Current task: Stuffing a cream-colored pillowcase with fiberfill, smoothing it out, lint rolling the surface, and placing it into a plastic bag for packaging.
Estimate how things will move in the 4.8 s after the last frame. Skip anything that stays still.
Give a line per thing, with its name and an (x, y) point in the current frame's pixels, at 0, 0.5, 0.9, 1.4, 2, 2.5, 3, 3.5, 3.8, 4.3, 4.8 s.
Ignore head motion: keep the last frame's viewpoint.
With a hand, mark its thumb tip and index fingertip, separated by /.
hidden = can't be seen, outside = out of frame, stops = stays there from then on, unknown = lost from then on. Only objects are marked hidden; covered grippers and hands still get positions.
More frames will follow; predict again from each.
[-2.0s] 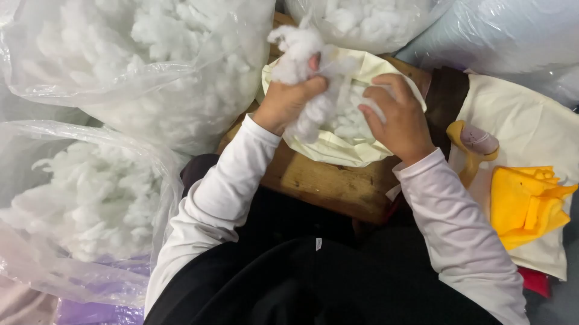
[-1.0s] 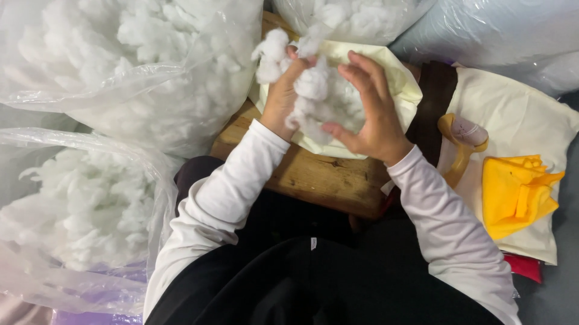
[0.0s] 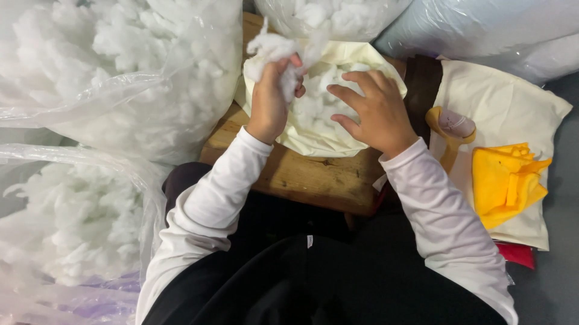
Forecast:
clump of white fiberfill: (276, 59) (332, 98) (340, 78) hidden hidden hidden hidden hidden hidden hidden hidden
left hand: (278, 64)/(298, 64) (334, 108)/(339, 49) (308, 80)/(325, 63) (296, 93)/(289, 80) (332, 122)/(352, 72) (304, 112)/(317, 89) (292, 118)/(296, 83) (291, 137)/(310, 81) (301, 90)/(307, 73) (308, 116)/(313, 112) (304, 141)/(316, 106)
right hand: (335, 117)/(330, 90) (323, 117)/(327, 76) (372, 75)/(364, 81) (351, 108)/(357, 80) (364, 110)/(361, 90) (378, 111)/(375, 100) (353, 145)/(349, 115) (331, 130)/(320, 98) (367, 94)/(371, 76) (362, 102)/(363, 98) (350, 121)/(360, 113)

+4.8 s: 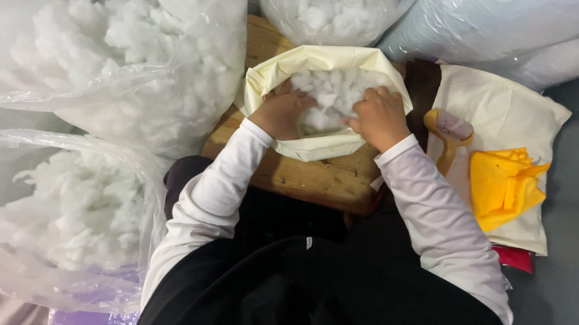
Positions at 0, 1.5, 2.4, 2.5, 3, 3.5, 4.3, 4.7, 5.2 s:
cream pillowcase: (327, 101) (311, 105) stops
large clump of white fiberfill: hidden hidden hidden hidden (77, 230) (28, 245) outside (266, 106) (257, 70)
left hand: (302, 139)/(315, 105) (303, 91)/(306, 77) (103, 265)/(21, 229) (105, 261)/(22, 227) (93, 231)/(89, 228) (5, 281)/outside (120, 245)/outside (288, 117)/(244, 65) (251, 92)/(237, 60)
right hand: (348, 119)/(358, 112) (345, 108)/(339, 92) (54, 264)/(38, 260) (52, 262)/(12, 255) (106, 263)/(27, 230) (52, 242)/(29, 224) (49, 244)/(39, 205) (259, 105)/(263, 90) (313, 123)/(326, 92)

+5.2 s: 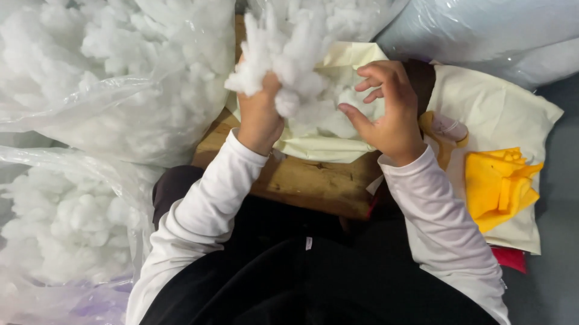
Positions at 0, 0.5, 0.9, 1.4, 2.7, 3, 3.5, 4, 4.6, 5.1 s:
cream pillowcase: (330, 104) (330, 104) (330, 104) (330, 104) (346, 133) stops
large clump of white fiberfill: (280, 54) (240, 63) (265, 74) (269, 73) (320, 99) (323, 99) (318, 97) (277, 73) (273, 72) (303, 90)
left hand: (275, 77)/(259, 45) (238, 76)/(247, 64) (256, 80)/(262, 75) (262, 81)/(265, 74) (320, 104)/(298, 101) (316, 109)/(309, 93) (313, 108)/(302, 74) (279, 87)/(282, 69) (316, 106)/(311, 85) (313, 104)/(313, 87)
right hand: (342, 107)/(361, 71) (341, 116)/(357, 79) (281, 162)/(272, 148) (333, 113)/(327, 106) (361, 169)/(370, 112) (363, 137)/(374, 107) (368, 123)/(372, 112) (359, 139)/(355, 113) (353, 120)/(357, 109) (338, 138)/(343, 117)

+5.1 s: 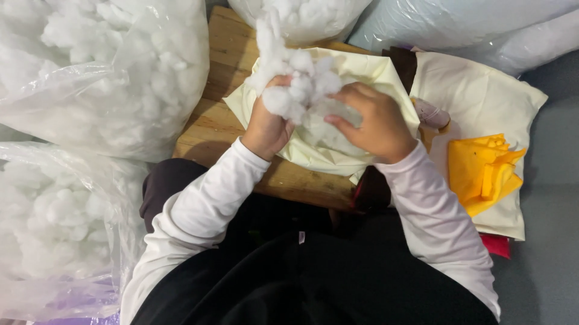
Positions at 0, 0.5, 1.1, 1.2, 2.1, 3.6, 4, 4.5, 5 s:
cream pillowcase: (330, 111) (330, 111) (330, 111) (330, 111) (330, 111) (330, 111) (330, 111) (322, 109) (315, 89)
large clump of white fiberfill: (291, 74) (308, 90) (303, 75) (327, 98) (330, 121) (340, 86) (342, 91) hidden hidden
left hand: (302, 87)/(302, 71) (317, 94)/(324, 82) (318, 91)/(306, 69) (329, 118)/(340, 90) (333, 126)/(334, 81) (315, 100)/(325, 87) (332, 118)/(358, 88) (322, 130)/(358, 86) (305, 76)/(291, 47)
right hand: (328, 121)/(332, 100) (335, 119)/(331, 119) (374, 140)/(362, 91) (382, 116)/(373, 93) (323, 143)/(310, 125) (354, 101)/(350, 110) (343, 132)/(334, 107) (340, 119)/(335, 104) (373, 91)/(376, 62)

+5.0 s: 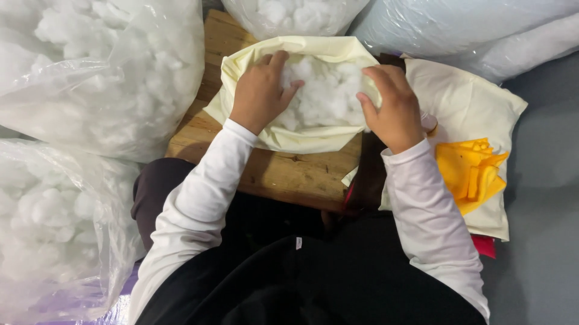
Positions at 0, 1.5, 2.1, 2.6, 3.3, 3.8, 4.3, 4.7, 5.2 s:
cream pillowcase: (308, 95) (317, 83) (315, 92) (312, 99) (315, 93) (310, 102) (305, 109) (310, 101) (294, 90)
left hand: (297, 82)/(283, 54) (216, 40)/(217, 24) (257, 57)/(242, 32) (287, 114)/(270, 99) (267, 89)/(287, 82) (295, 118)/(297, 77) (277, 95)/(275, 82) (273, 117)/(286, 97) (262, 87)/(266, 79)
right hand: (362, 98)/(366, 71) (428, 84)/(425, 67) (398, 102)/(401, 80) (336, 112)/(342, 102) (340, 123)/(335, 98) (318, 114)/(325, 77) (314, 141)/(302, 129) (323, 125)/(313, 97) (345, 101)/(349, 84)

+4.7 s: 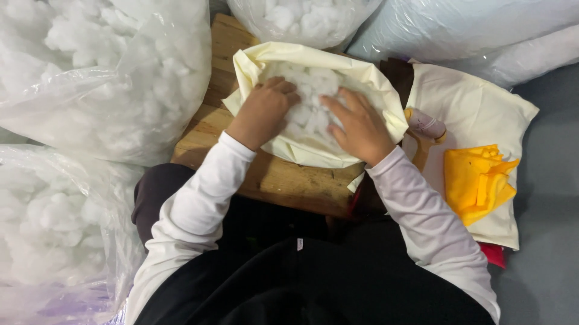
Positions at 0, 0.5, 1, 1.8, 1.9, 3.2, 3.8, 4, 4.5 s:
cream pillowcase: (318, 104) (304, 93) (297, 98) (278, 91) stops
handful of white fiberfill: hidden hidden hidden hidden hidden outside outside (273, 31) (287, 114)
left hand: (281, 119)/(295, 99) (272, 88)/(277, 81) (254, 105)/(267, 98) (105, 32)/(68, 11) (16, 45)/outside outside (78, 46)/outside (278, 108)/(207, 15) (289, 88)/(295, 81)
right hand: (331, 128)/(322, 100) (355, 105)/(360, 89) (372, 117)/(368, 90) (313, 123)/(309, 102) (272, 133)/(263, 116) (15, 13)/outside outside (270, 59)/(280, 51) (291, 122)/(280, 116)

